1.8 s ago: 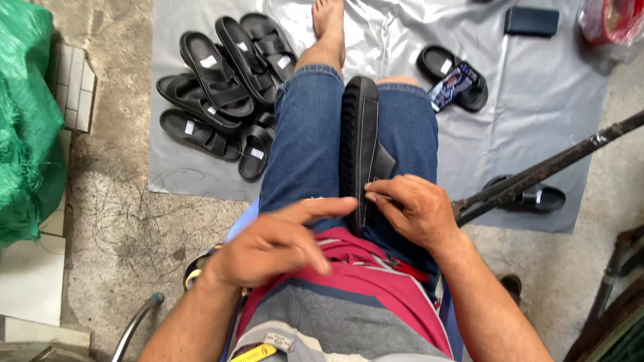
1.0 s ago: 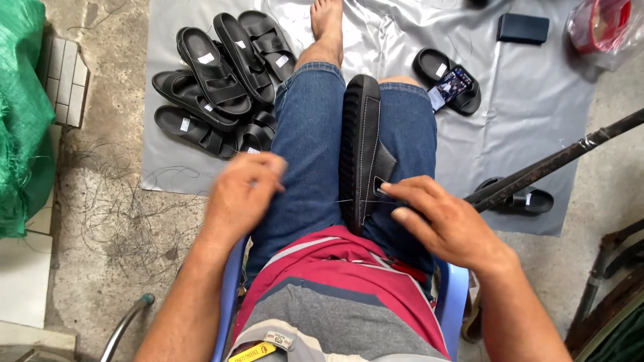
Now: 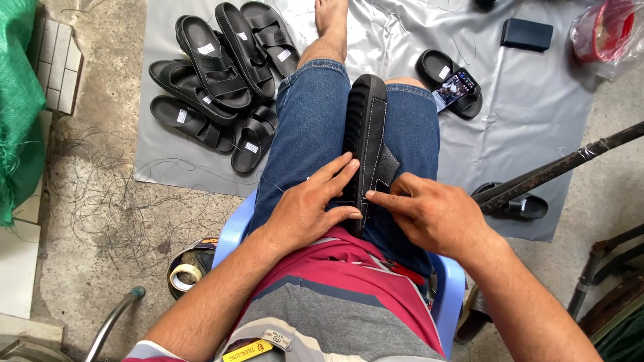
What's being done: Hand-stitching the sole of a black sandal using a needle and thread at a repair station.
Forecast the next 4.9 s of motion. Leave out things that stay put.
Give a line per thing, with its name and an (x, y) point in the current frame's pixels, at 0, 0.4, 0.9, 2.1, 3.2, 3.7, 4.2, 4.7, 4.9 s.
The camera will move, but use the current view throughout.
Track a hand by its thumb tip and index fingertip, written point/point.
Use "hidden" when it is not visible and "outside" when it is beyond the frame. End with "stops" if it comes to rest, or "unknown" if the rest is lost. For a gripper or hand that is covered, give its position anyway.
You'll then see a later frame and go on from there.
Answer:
black sandal with white stitching: (367, 153) (368, 151) (367, 148) (370, 152) (382, 141) (370, 152) stops
stitching awl with brown handle: (367, 201) (365, 202) hidden hidden (396, 190) (388, 203) (417, 205) (407, 217) (408, 218)
thin sewing thread: (346, 202) (343, 200) (342, 198) hidden (384, 194) (378, 199) (385, 199) (374, 205) (371, 203)
small whitish thread bobbin: hidden hidden hidden hidden (344, 185) (342, 196) (341, 198) (337, 197) (335, 198)
left hand: (358, 213)/(358, 160) (361, 211)/(358, 159) (362, 210)/(359, 158) (342, 213)/(373, 177) (371, 209)/(376, 201) (364, 217)/(372, 210) (366, 213)/(373, 208) (362, 214)/(369, 209) (362, 216)/(367, 211)
right hand: (397, 211)/(370, 197) (386, 207)/(368, 197) (374, 202)/(367, 198) (382, 214)/(371, 194) (398, 192)/(402, 200) (392, 204)/(392, 197) (406, 199)/(400, 192) (382, 222)/(386, 222) (380, 223)/(377, 222)

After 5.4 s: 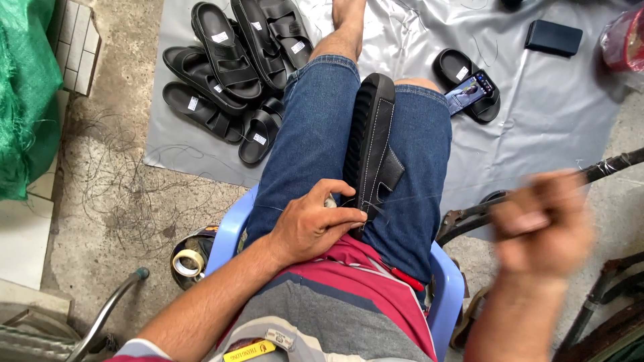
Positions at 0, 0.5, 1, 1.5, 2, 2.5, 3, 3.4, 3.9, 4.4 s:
stitching awl with brown handle: (399, 220) (390, 211) (387, 201) (391, 208) (369, 206) (368, 203) (365, 204) (365, 203) (364, 201) (350, 203)
thin sewing thread: (387, 204) (357, 208) (344, 205) stops
small whitish thread bobbin: (330, 203) (323, 209) (314, 216) (309, 198) (304, 182) hidden hidden hidden hidden hidden
left hand: (357, 225)/(363, 218) (325, 218)/(333, 207) (348, 232)/(347, 197) (326, 215)/(343, 198) (347, 217)/(355, 172) (354, 216)/(357, 164) (354, 218)/(358, 167) (358, 219)/(358, 165) (357, 219)/(357, 164) (356, 225)/(360, 172)
right hand: (543, 191)/(547, 195) (384, 210)/(380, 205) (369, 198)/(367, 192) (375, 210)/(371, 197) (395, 215)/(372, 202) (396, 213)/(369, 198) (396, 217)/(367, 200) (388, 211)/(369, 200) (382, 205)/(373, 201) (374, 216)/(363, 208)

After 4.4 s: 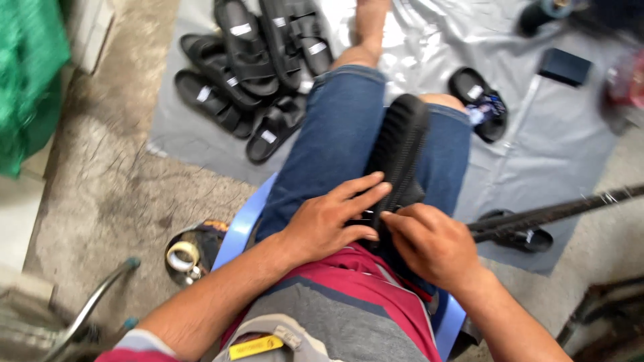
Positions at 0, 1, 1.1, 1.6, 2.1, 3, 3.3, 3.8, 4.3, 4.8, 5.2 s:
stitching awl with brown handle: (372, 212) (374, 213) (373, 214) (395, 228) (417, 243) hidden hidden (400, 215) (404, 217) (408, 214) (386, 214)
thin sewing thread: (365, 216) (372, 217) (368, 215) (382, 219) (397, 224) (386, 229) (397, 219) (366, 217) (354, 213) (343, 208) (362, 213)
small whitish thread bobbin: hidden hidden (331, 213) hidden hidden (343, 217) (335, 210) (335, 208) hidden hidden hidden
left hand: (379, 235)/(389, 183) (358, 228)/(368, 222) (356, 218)/(363, 200) (346, 216)/(386, 195) (385, 227)/(392, 214) (364, 235)/(372, 235) (354, 229)/(364, 221) (350, 237)/(360, 240) (366, 230)/(372, 200) (295, 178)/(292, 181) (371, 228)/(378, 173)
right hand: (395, 227)/(386, 219) (393, 231)/(384, 216) (392, 229)/(382, 216) (414, 246)/(390, 218) (420, 255)/(411, 202) (438, 232)/(437, 234) (535, 200)/(538, 198) (388, 212)/(387, 206) (388, 212)/(389, 209) (408, 231)/(398, 206) (413, 226)/(390, 210)

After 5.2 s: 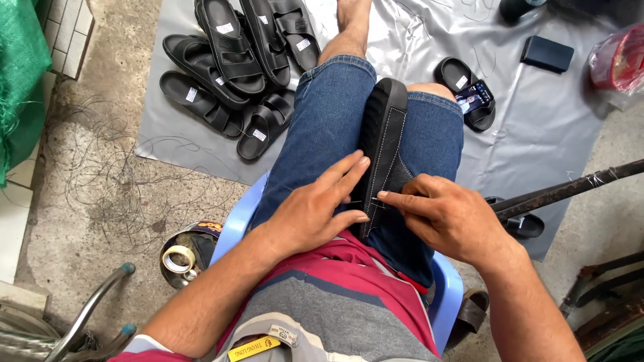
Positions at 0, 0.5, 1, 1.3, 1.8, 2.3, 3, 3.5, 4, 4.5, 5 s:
stitching awl with brown handle: (378, 202) (377, 203) (376, 204) (375, 202) (372, 194) (370, 196) (382, 197) (418, 209) (412, 207) (406, 205) (400, 204)
thin sewing thread: (354, 202) (356, 203) (356, 203) (352, 204) (354, 202) (346, 209) (382, 210) (406, 211) (382, 212) (386, 214) (381, 212)
small whitish thread bobbin: hidden hidden hidden hidden hidden (304, 210) hidden hidden hidden (338, 201) hidden
left hand: (364, 217)/(368, 161) (364, 216)/(369, 159) (367, 221)/(371, 160) (367, 221)/(370, 160) (371, 220)/(372, 158) (326, 223)/(333, 224) (342, 206)/(385, 173) (388, 218)/(395, 198) (372, 217)/(380, 210) (363, 223)/(369, 220) (343, 207)/(358, 186)
right hand: (406, 213)/(382, 198) (406, 215)/(380, 197) (405, 221)/(380, 201) (397, 214)/(381, 201) (389, 204)/(384, 196) (388, 211)/(375, 197) (396, 218)/(378, 197) (434, 230)/(412, 201) (390, 220)/(389, 218) (429, 225)/(428, 223) (401, 202)/(397, 188)

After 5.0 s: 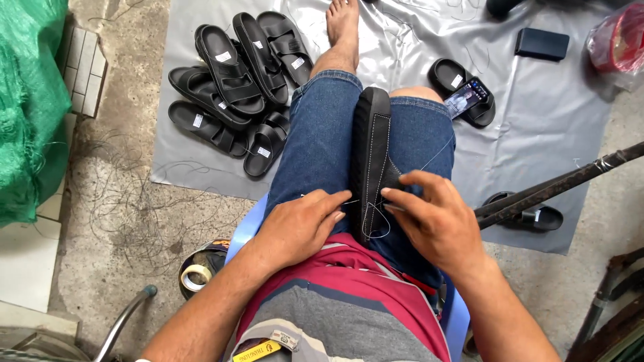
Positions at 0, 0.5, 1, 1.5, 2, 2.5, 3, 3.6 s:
stitching awl with brown handle: (393, 207) (396, 200) (397, 197) (402, 208) (372, 205) stops
thin sewing thread: (375, 217) (370, 213) (351, 201) (346, 205) stops
left hand: (338, 215)/(351, 194) (311, 243)/(331, 257) (360, 236)/(356, 180) (322, 206)/(337, 196) (354, 220)/(356, 171) (359, 220)/(359, 171) stops
right hand: (395, 205)/(388, 193) (380, 201)/(378, 194) (378, 197)/(377, 189) (387, 216)/(383, 208) (397, 216)/(375, 202) (401, 210)/(371, 195) (398, 210)/(371, 196) (392, 209)/(370, 199)

